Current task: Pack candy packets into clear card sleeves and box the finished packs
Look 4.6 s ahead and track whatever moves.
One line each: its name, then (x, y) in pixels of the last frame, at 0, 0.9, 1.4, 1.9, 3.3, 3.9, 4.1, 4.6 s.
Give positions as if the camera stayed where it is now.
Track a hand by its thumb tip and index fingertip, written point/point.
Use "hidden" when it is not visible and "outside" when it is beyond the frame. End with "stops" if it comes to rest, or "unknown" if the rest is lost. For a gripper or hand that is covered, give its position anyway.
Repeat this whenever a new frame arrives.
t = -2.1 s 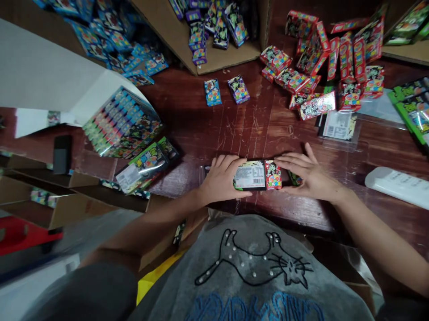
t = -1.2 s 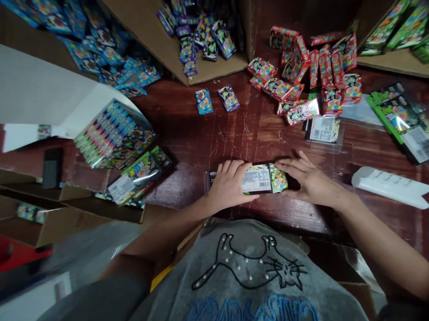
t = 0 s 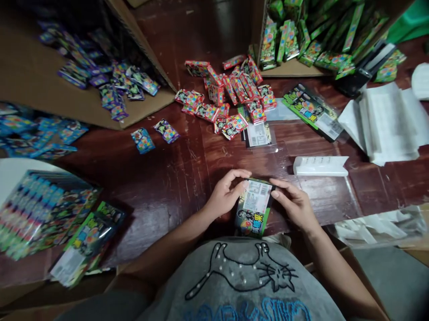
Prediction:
clear sleeve with green-black card: (253, 209) (266, 210) (283, 211) (289, 212) (231, 187) (229, 200) (228, 202) (212, 210)
blue candy packet: hidden hidden hidden hidden (263, 193) (227, 156) (221, 170) (207, 181)
white sticker strip: (320, 166) (320, 166) (320, 166) (327, 172) (316, 166) stops
left hand: (221, 181)/(221, 176) (243, 186)/(241, 180) (263, 186)/(259, 184) (275, 182)/(273, 181) (171, 182)/(156, 161) (199, 210)/(200, 189) (197, 214)/(197, 197) (192, 207)/(188, 183)
right hand: (243, 188)/(240, 178) (259, 186)/(256, 186) (288, 188)/(277, 185) (307, 157)/(302, 160) (238, 188)/(258, 157) (192, 144)/(179, 113) (198, 164)/(168, 151) (203, 188)/(190, 160)

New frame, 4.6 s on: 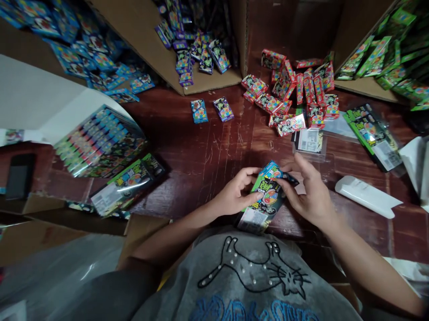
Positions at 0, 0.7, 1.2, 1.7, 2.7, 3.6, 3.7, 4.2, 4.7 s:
clear sleeve with green-black card: (262, 202) (266, 202) (259, 204) (252, 209) (244, 214) (236, 227) (233, 224) (170, 191) (112, 171)
blue candy packet: (272, 172) (279, 175) (268, 179) (259, 183) (245, 191) hidden hidden hidden hidden
left hand: (235, 193)/(234, 169) (238, 197)/(236, 174) (231, 195)/(228, 170) (223, 178)/(222, 178) (217, 195)/(220, 185) (206, 200)/(209, 199) (205, 200)/(207, 198) (130, 216)/(109, 188) (94, 202)/(71, 179)
right hand: (255, 178)/(271, 146) (258, 172)/(252, 136) (248, 188)/(254, 148) (246, 189)/(263, 164) (237, 196)/(245, 162) (211, 203)/(216, 200) (208, 197)/(213, 192) (138, 179)/(151, 173) (76, 163)/(100, 168)

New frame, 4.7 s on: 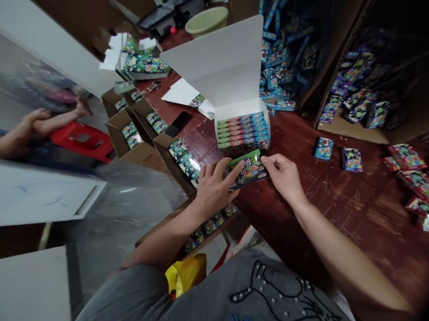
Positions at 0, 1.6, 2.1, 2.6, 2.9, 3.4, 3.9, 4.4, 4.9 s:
clear sleeve with green-black card: hidden outside (359, 220) (341, 221) (337, 222) (324, 230) stops
blue candy packet: (324, 148) (324, 148) (324, 148) (324, 148) (324, 148) (333, 161) (358, 230) (377, 238) (377, 238)
purple candy packet: (352, 160) (352, 160) (352, 160) (352, 160) (352, 160) (367, 169) (403, 237) outside outside
left hand: (211, 182)/(217, 160) outside (325, 232)/(330, 222) (307, 208)/(299, 206) (305, 204)/(298, 200) (293, 158)/(312, 130) (327, 209)/(344, 195) outside outside/(410, 229)
right hand: (235, 155)/(235, 163) outside unknown

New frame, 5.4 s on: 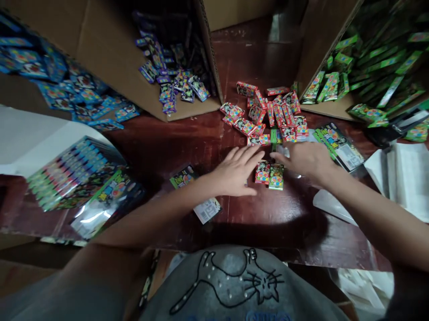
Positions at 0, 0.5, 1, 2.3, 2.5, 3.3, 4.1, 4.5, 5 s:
clear sleeve with green-black card: (195, 193) (196, 200) (182, 203) (191, 201) (196, 202) (198, 203) (209, 203) stops
blue candy packet: (224, 172) (224, 172) (221, 172) (213, 199) (220, 203) hidden hidden hidden hidden
purple candy packet: (236, 178) (236, 178) (224, 178) (206, 206) (213, 208) (218, 201) hidden hidden hidden
red candy packet: (262, 172) (256, 171) (243, 175) (231, 199) (234, 201) (238, 197) stops
green candy packet: hidden (269, 172) hidden hidden hidden hidden hidden (253, 198) (248, 193)
left hand: (224, 188)/(234, 152) (175, 218)/(195, 208) (174, 214)/(172, 187) (182, 219)/(184, 191) (186, 219)/(190, 192) (192, 217)/(191, 190) (203, 219)/(203, 190) (204, 217)/(204, 189) (207, 215)/(207, 188)

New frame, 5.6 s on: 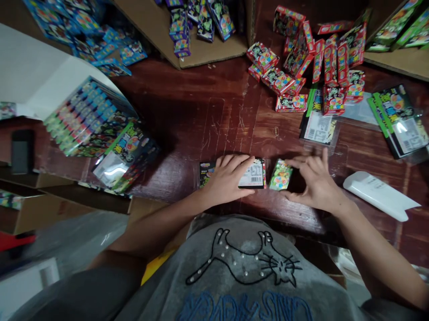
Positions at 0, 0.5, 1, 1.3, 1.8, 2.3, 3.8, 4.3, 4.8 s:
clear sleeve with green-black card: (231, 174) (236, 173) (258, 169) (277, 187) (284, 199) (287, 210) (324, 223) (311, 217) (276, 196)
green candy packet: (280, 175) (275, 174) (289, 160) hidden hidden hidden hidden hidden hidden
left hand: (225, 186)/(230, 156) (230, 186)/(237, 156) (248, 178)/(240, 141) (247, 162)/(248, 139) (251, 161)/(254, 157) (263, 165)/(262, 163) (310, 185)/(310, 184) (289, 179)/(288, 177) (248, 164)/(239, 153)
right hand: (251, 186)/(253, 157) (252, 184)/(248, 155) (252, 179)/(258, 144) (269, 163)/(269, 156) (276, 175)/(282, 165) (281, 178)/(278, 173) (397, 186)/(390, 173) (300, 183)/(309, 159) (284, 179)/(326, 142)

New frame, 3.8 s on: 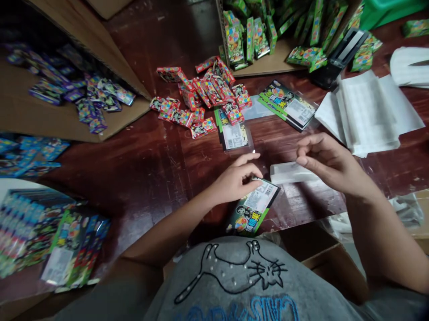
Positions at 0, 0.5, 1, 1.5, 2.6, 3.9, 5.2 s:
clear sleeve with green-black card: (253, 207) (224, 214) (189, 211) (161, 214) (140, 236) (132, 247) outside
clear sleeve with green-black card: (289, 104) (289, 104) (289, 104) (289, 104) (289, 104) (289, 104) (294, 91)
left hand: (233, 179)/(234, 177) (208, 185)/(210, 183) (173, 189)/(165, 182) (152, 217)/(149, 204) (143, 208)/(147, 205) (140, 215)/(144, 212) (80, 221)/(62, 206)
right hand: (267, 159)/(265, 148) (215, 185)/(211, 163) (201, 188)/(199, 153) (173, 187)/(175, 158) (158, 205)/(156, 173) (143, 212)/(143, 204) (245, 114)/(255, 97)

